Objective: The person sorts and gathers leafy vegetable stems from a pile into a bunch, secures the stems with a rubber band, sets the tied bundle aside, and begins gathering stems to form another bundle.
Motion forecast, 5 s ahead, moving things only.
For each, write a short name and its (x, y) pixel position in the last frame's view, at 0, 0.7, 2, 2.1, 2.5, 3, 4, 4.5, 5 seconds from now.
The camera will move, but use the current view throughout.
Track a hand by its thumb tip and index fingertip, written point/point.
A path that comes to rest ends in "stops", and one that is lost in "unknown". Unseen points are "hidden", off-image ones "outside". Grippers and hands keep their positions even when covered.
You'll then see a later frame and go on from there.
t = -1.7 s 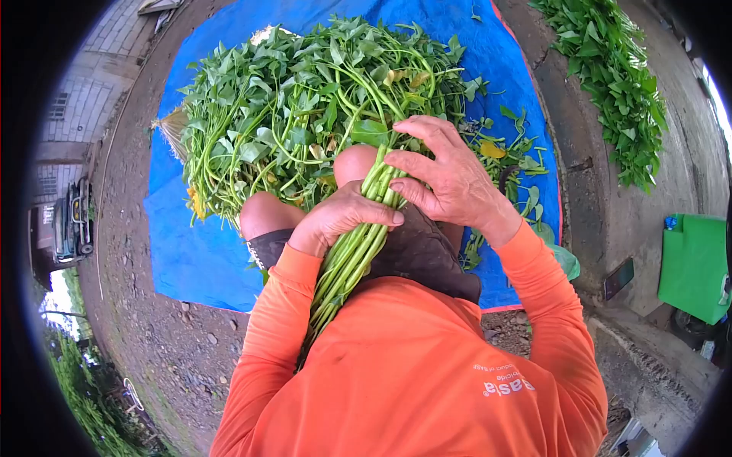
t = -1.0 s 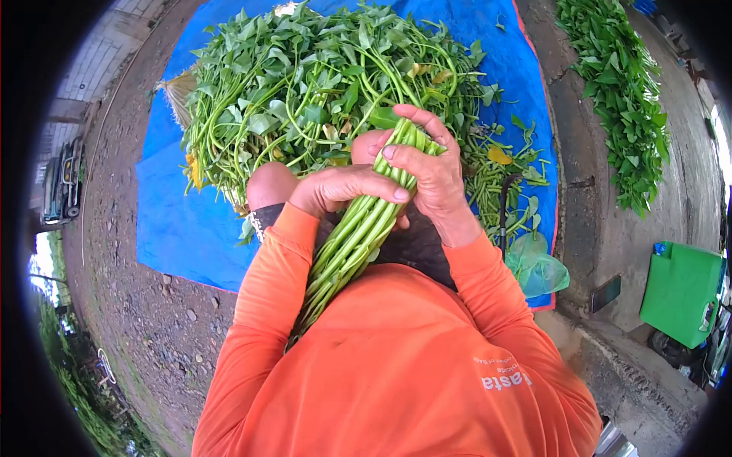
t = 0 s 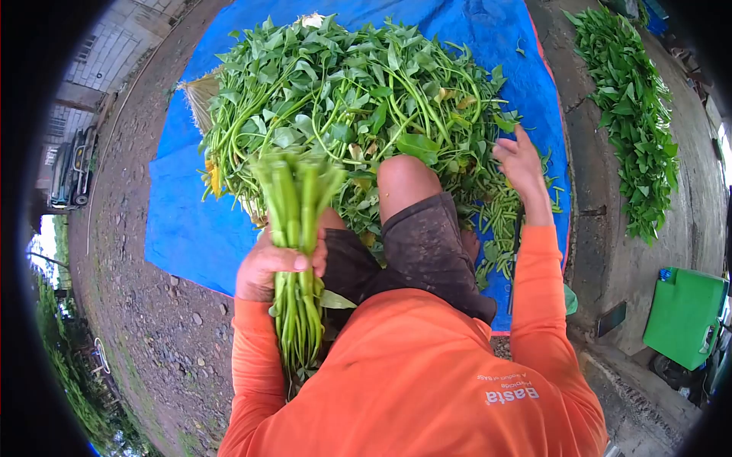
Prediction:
thick bunch of leafy green stems: (295, 265) (217, 282) (168, 233) (177, 226) (233, 196) (126, 246) (424, 265) (429, 266) (425, 270)
left hand: (305, 263)/(321, 229) (195, 264)/(194, 243) (116, 205)/(149, 108) (126, 181)/(163, 97) (185, 151)/(219, 91) (74, 238)/(82, 172) (440, 266)/(436, 254) (444, 272)/(441, 255) (441, 277)/(440, 260)
right hand: (497, 138)/(499, 132) (438, 98)/(440, 101) (137, 197)/(121, 97) (160, 175)/(141, 100) (224, 101)/(246, 56) (483, 175)/(483, 169) (542, 288)/(542, 288) (559, 302)/(560, 302) (543, 275)/(541, 270)

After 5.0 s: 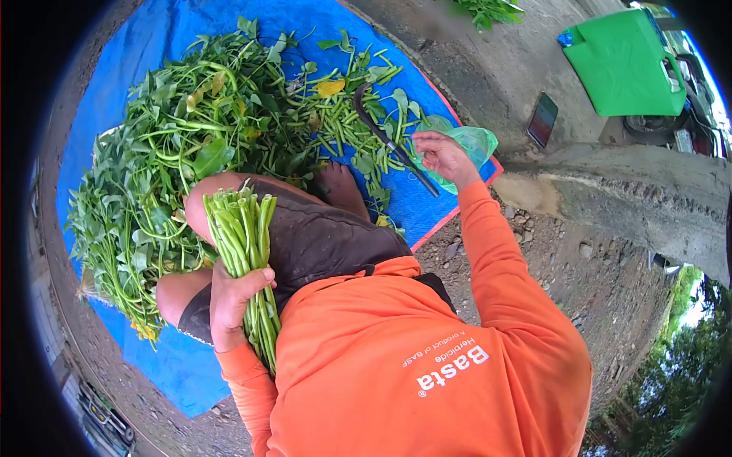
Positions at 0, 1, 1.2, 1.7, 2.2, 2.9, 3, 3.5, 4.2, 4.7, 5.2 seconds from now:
thick bunch of leafy green stems: (252, 280) (251, 271) (248, 273) (248, 276) (249, 282) (243, 287) (243, 294) (250, 280) (258, 268) (262, 267) (236, 223)
orange rubber band: hidden hidden hidden hidden hidden hidden hidden hidden hidden (237, 177) (183, 329)
left hand: (267, 273)/(263, 254) (265, 266)/(264, 251) (262, 269)/(260, 255) (261, 273)/(260, 256) (267, 284)/(263, 262) (272, 298)/(231, 239) (212, 269)/(223, 238) (204, 219)/(235, 203) (229, 221)/(234, 240) (217, 211)/(240, 239) (233, 267)/(231, 265)
right hand: (421, 142)/(417, 138) (465, 148)/(461, 147) (465, 152)/(465, 153) (477, 153)/(477, 150) (297, 265)/(279, 250) (224, 275)/(213, 241) (228, 282)/(214, 249) (233, 293)/(216, 246) (263, 286)/(241, 244) (324, 180)/(269, 144) (187, 334)/(155, 334)

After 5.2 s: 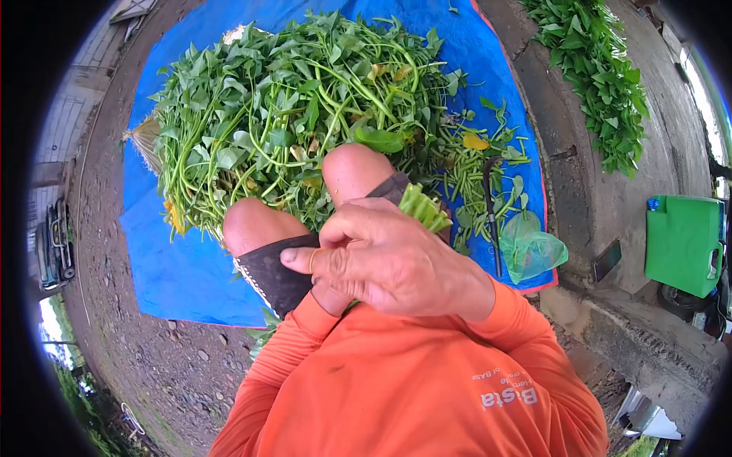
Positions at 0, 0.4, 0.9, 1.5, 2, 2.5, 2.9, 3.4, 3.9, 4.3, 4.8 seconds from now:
thick bunch of leafy green stems: (419, 211) (365, 258) (371, 267) (380, 257) (383, 256) (340, 275) (364, 260) (378, 251) (316, 265) (345, 255) (156, 202)
orange rubber band: (313, 263) (373, 230) (378, 257) (388, 243) (389, 243) (337, 264) (380, 237) (385, 235) (319, 245) (349, 226) (232, 182)
left hand: (390, 242)/(386, 239) (342, 198)/(361, 227) (372, 250)/(362, 215) (393, 279)/(359, 252) (392, 278)/(359, 250) (307, 274)/(370, 272) (374, 271)/(354, 242) (380, 266)/(358, 239) (312, 280)/(338, 259) (333, 256)/(363, 230) (62, 186)/(79, 149)
right hand: (344, 274)/(317, 254) (444, 221)/(407, 221) (395, 220)/(383, 242) (425, 210)/(419, 202) (422, 213)/(429, 212) (355, 240)/(318, 190) (432, 198)/(435, 146) (408, 206)/(412, 195) (397, 195)/(388, 163) (345, 193)/(336, 169) (373, 143)/(370, 139)

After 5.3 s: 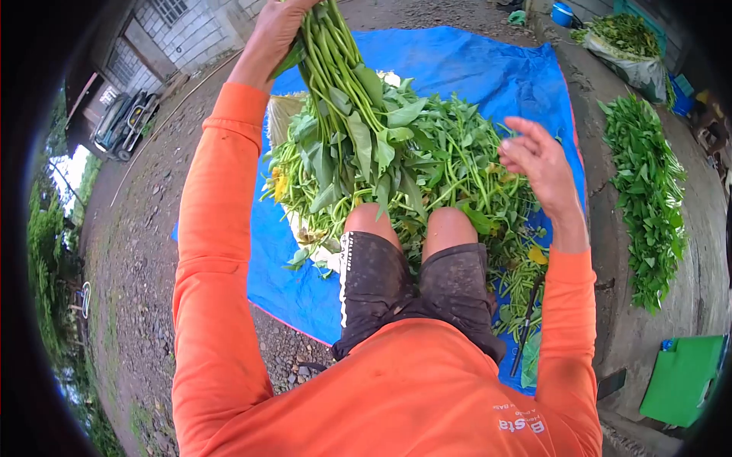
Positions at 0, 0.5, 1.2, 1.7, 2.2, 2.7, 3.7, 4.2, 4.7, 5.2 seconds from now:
thick bunch of leafy green stems: (341, 86) (364, 113) (574, 204) (654, 205) stops
orange rubber band: (362, 75) outside (712, 175) hidden hidden hidden hidden hidden hidden hidden
small bunch of leafy green stems: hidden hidden hidden hidden hidden hidden (474, 157) (453, 132) (390, 135) (385, 147)
left hand: outside outside/(337, 9) (559, 195)/(551, 161) (424, 180)/(427, 177) (452, 173)/(453, 170) (359, 126)/(363, 127) (386, 146)/(386, 148) (439, 165)/(443, 171) (404, 152)/(410, 158) (380, 137)/(395, 142)
right hand: (505, 143)/(505, 126) (532, 64)/(525, 54) (632, 244)/(670, 221) (636, 235)/(640, 235) (557, 335)/(556, 333) (607, 243)/(612, 232) (479, 170)/(481, 173) (469, 168)/(464, 173) (405, 202)/(404, 193) (433, 239)/(431, 223)

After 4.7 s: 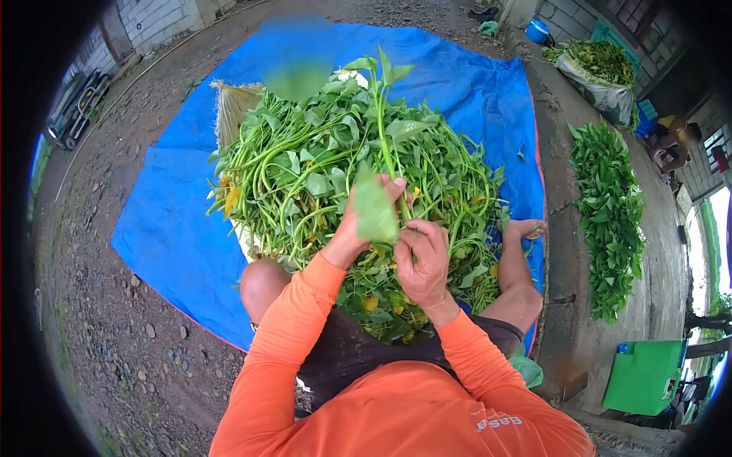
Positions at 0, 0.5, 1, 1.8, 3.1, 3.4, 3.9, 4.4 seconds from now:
small bunch of leafy green stems: (387, 160) (377, 174) (337, 154) (351, 154) (405, 190) (391, 189) (380, 172) (345, 152)
left hand: (401, 182)/(405, 188) (374, 161)/(388, 167) (334, 147)/(346, 148) (349, 155)/(359, 160) (404, 203)/(411, 209) (395, 183)/(400, 199) (383, 170)/(389, 185) (352, 147)/(357, 163)
right hand: (400, 242)/(402, 233) (431, 283)/(428, 266) (411, 303)/(409, 296) (544, 218)/(534, 214) (423, 250)/(423, 230) (429, 243)/(429, 232) (422, 264)/(415, 263) (399, 316)/(404, 316)

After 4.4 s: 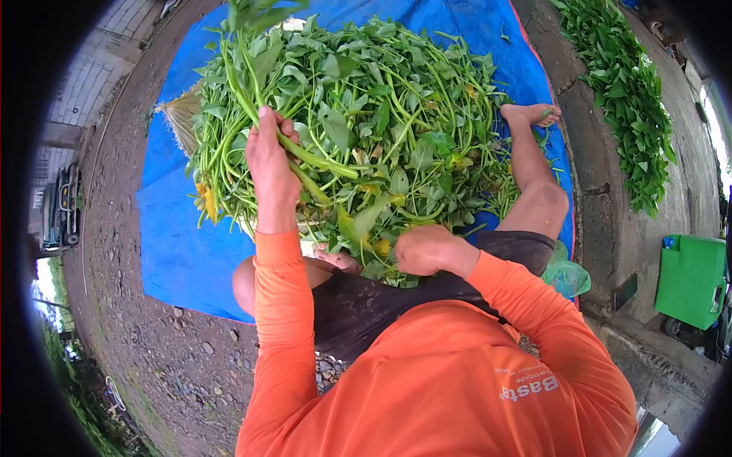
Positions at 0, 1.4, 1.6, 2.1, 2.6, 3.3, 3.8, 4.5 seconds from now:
small bunch of leafy green stems: (261, 117) (266, 110) (269, 108) (301, 117) (336, 112) (261, 120) (269, 119) (284, 127)
left hand: (266, 108)/(281, 120) (265, 110)/(278, 122) (270, 110)/(282, 123) (323, 122)/(323, 137) (351, 132)/(363, 133) (275, 107)/(277, 126) (285, 117)/(286, 127) (308, 126)/(309, 137)
right hand: (405, 261)/(413, 257) (452, 120)/(457, 121) (459, 96)/(465, 97) (421, 127)/(422, 117) (367, 132)/(368, 135) (423, 125)/(420, 125) (400, 71)/(405, 71) (441, 67)/(426, 67)

